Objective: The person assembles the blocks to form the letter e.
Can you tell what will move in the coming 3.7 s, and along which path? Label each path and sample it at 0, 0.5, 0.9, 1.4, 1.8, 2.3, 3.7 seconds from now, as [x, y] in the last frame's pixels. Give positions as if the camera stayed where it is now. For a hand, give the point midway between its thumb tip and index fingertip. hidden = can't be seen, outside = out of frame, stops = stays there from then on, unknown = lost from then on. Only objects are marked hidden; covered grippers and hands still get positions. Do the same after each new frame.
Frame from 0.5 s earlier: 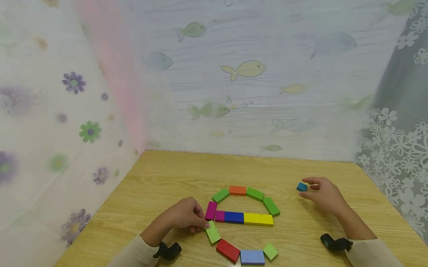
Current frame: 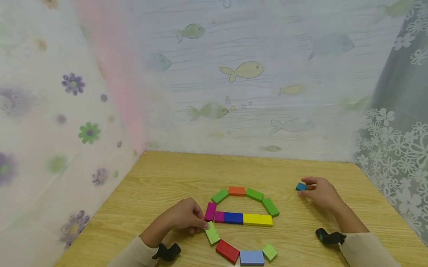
small teal blue block: [302, 187] [301, 187] [301, 187] [300, 189] [297, 193] [295, 201] hidden
right hand: [297, 186] [299, 188] [300, 188] [298, 190] [295, 194] [294, 202] unknown

